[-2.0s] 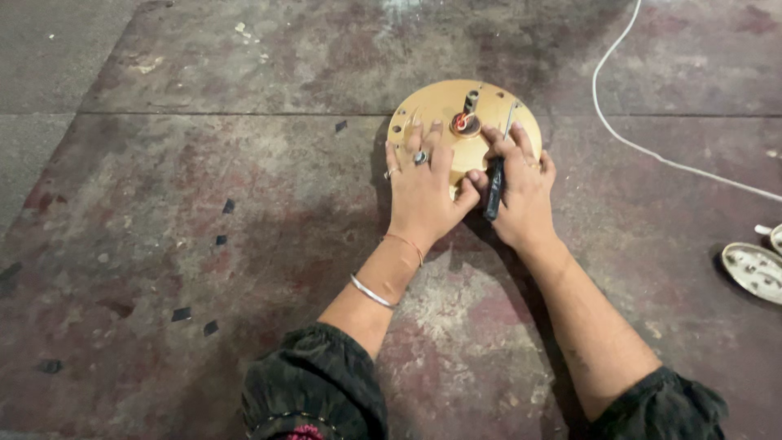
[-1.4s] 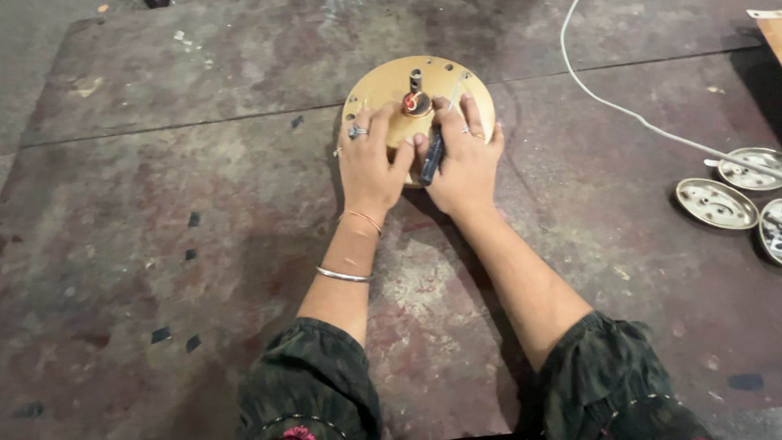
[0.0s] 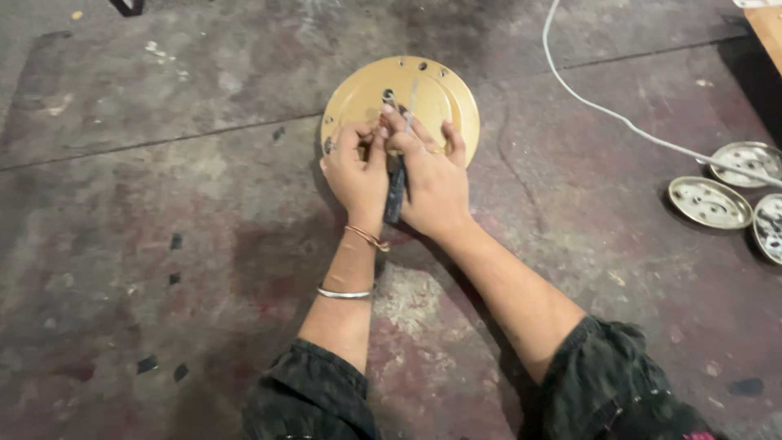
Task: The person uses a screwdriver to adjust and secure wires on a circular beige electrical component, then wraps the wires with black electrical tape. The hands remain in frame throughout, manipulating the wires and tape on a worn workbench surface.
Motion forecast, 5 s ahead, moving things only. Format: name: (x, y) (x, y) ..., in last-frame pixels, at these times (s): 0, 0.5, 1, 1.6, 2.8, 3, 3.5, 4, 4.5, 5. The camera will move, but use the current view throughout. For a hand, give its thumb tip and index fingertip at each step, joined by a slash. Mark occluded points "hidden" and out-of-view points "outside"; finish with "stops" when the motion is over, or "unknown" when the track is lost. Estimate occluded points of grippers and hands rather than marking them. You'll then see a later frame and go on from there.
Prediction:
round beige fan motor housing: (401, 121) (397, 132) (390, 128) (396, 135) (396, 131) (394, 134) (397, 132) (396, 132) (401, 138) (406, 140)
black-handled screwdriver: (400, 170) (454, 164) (443, 147) (458, 117) (456, 110) (482, 103) (454, 117) (458, 106) (460, 148) (434, 190)
red, white and yellow motor wires: (384, 122) (401, 118) (404, 107) (407, 102) (411, 113) (412, 111) (408, 114) (416, 107) (412, 127) (406, 125)
left hand: (383, 132)/(374, 133) (396, 142)/(394, 128) (390, 134)/(358, 65) (396, 140)/(381, 85) (395, 140)/(393, 77) (394, 140)/(385, 76) (394, 141)/(387, 78) (394, 140)/(385, 78) (399, 146)/(406, 146) (410, 130)/(405, 138)
right hand: (386, 170)/(394, 144) (428, 135)/(427, 136) (400, 138)/(420, 115) (427, 89)/(424, 91) (419, 105)/(445, 108) (429, 104)/(458, 101) (402, 126)/(442, 109) (426, 102)/(453, 96) (425, 140)/(454, 143) (425, 165)/(429, 174)

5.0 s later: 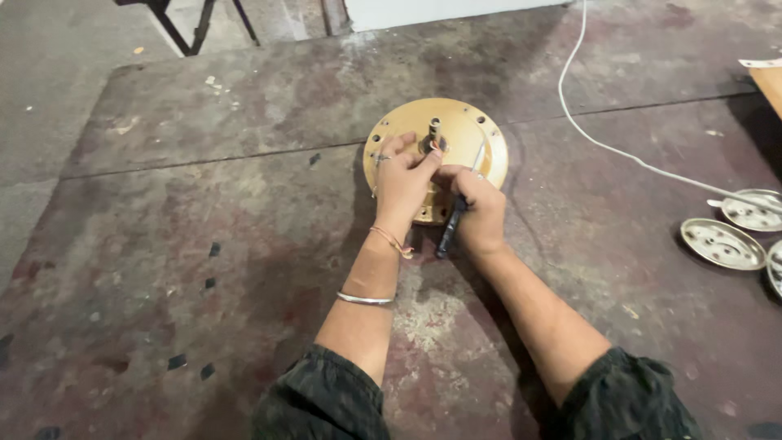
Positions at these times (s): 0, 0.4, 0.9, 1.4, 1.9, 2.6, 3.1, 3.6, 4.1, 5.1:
black-handled screwdriver: (459, 207) (461, 219) (491, 197) (490, 180) (476, 174) (470, 187) (478, 167) (486, 159) (497, 160) (491, 166)
left hand: (439, 150)/(432, 157) (434, 156)/(435, 161) (436, 159)/(435, 163) (435, 161)/(439, 166) (439, 164)/(442, 167) (428, 157)/(431, 156) (435, 160)/(436, 165) (442, 169)/(449, 176) (447, 172)/(453, 183) (441, 170)/(432, 163)
right hand: (452, 182)/(456, 191) (442, 194)/(452, 202) (463, 171)/(482, 186) (457, 161)/(480, 169) (447, 165)/(462, 161) (441, 168)/(465, 177) (453, 155)/(470, 152) (450, 151)/(476, 159) stops

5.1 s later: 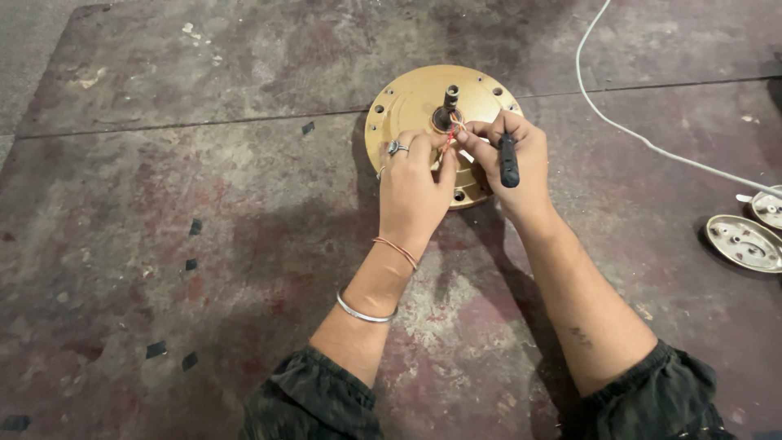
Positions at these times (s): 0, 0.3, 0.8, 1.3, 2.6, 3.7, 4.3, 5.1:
black-handled screwdriver: (507, 150) (506, 148) (526, 128) (477, 163) (502, 138) (501, 140) (500, 142) (507, 140)
left hand: (452, 152)/(442, 144) (446, 147)/(440, 146) (455, 153)/(448, 153) (434, 131)/(446, 131) (442, 137)/(433, 159) (448, 137)/(428, 121) (447, 132)/(444, 126) (453, 147)/(444, 140)
right hand: (464, 135)/(493, 147) (464, 134)/(495, 148) (472, 132)/(511, 137) (456, 150)/(481, 154) (467, 131)/(491, 138) (469, 129)/(499, 141) stops

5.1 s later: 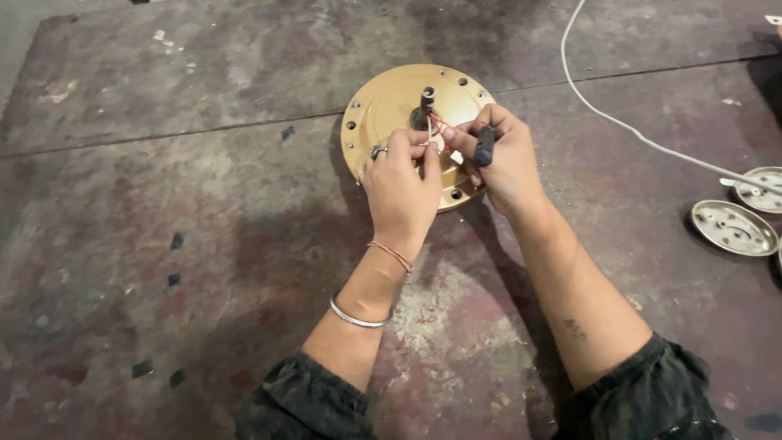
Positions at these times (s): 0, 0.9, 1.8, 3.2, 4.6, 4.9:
black-handled screwdriver: (486, 139) (481, 146) (483, 145) (481, 150) (481, 155) (487, 155)
left hand: (433, 149)/(424, 142) (428, 145)/(417, 159) (433, 154)/(421, 148) (425, 160)/(413, 144) (423, 157)/(418, 159) (428, 155)/(419, 153)
right hand: (449, 128)/(479, 136) (443, 136)/(479, 144) (443, 140)/(477, 144) (441, 146)/(476, 146) stops

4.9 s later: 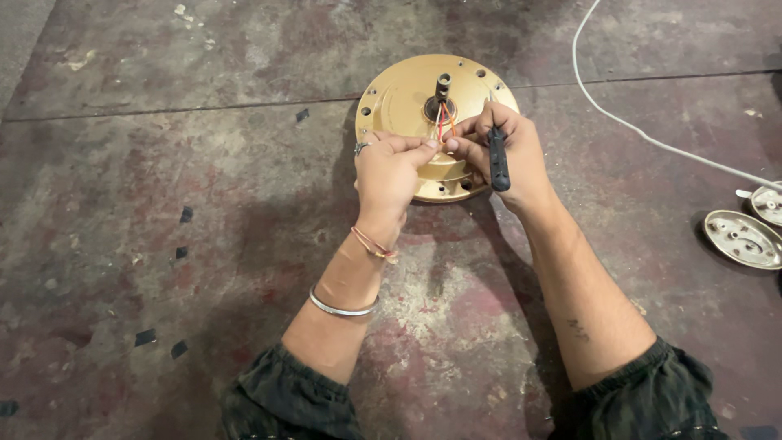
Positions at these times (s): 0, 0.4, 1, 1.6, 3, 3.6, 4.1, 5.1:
black-handled screwdriver: (497, 147) (500, 147) (499, 146) (498, 145) (476, 160) (450, 179) (486, 164) (518, 152)
left hand: (436, 144)/(427, 142) (423, 141)/(424, 141) (432, 147)/(433, 141) (433, 149)/(429, 148) (427, 144)/(425, 149) (436, 135)/(422, 144) (429, 135)/(422, 143) (425, 138)/(417, 160)
right hand: (453, 140)/(486, 141) (455, 141)/(490, 142) (452, 140)/(489, 141) (451, 134)/(486, 137) (445, 136)/(471, 153) (434, 159)/(449, 165) (446, 155)/(475, 168) (473, 144)/(492, 158)

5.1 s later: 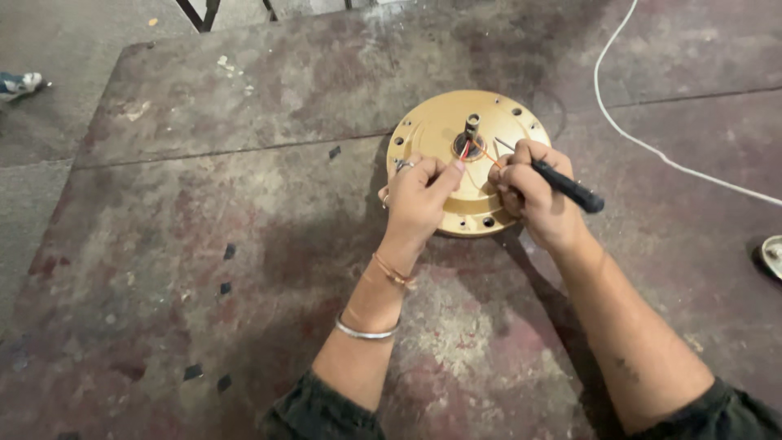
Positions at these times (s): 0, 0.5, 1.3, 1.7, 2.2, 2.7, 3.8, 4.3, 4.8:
black-handled screwdriver: (553, 178) (512, 203) (502, 191) (511, 182) (518, 176) (526, 172) (515, 172) (510, 172) (536, 161)
left hand: (459, 167)/(450, 187) (468, 179)/(457, 190) (456, 168)/(462, 142) (460, 169)/(468, 148) (462, 175)/(464, 168) (463, 168)/(460, 166) (465, 163)/(459, 162) (468, 163)/(460, 175) (468, 168)/(457, 188)
right hand: (507, 171)/(526, 184) (488, 175)/(502, 185) (481, 176)/(502, 183) (488, 164)/(507, 156) (495, 158)/(518, 166) (494, 151)/(520, 163) (483, 162)/(515, 170) (480, 155)/(512, 167) (489, 155)/(519, 156)

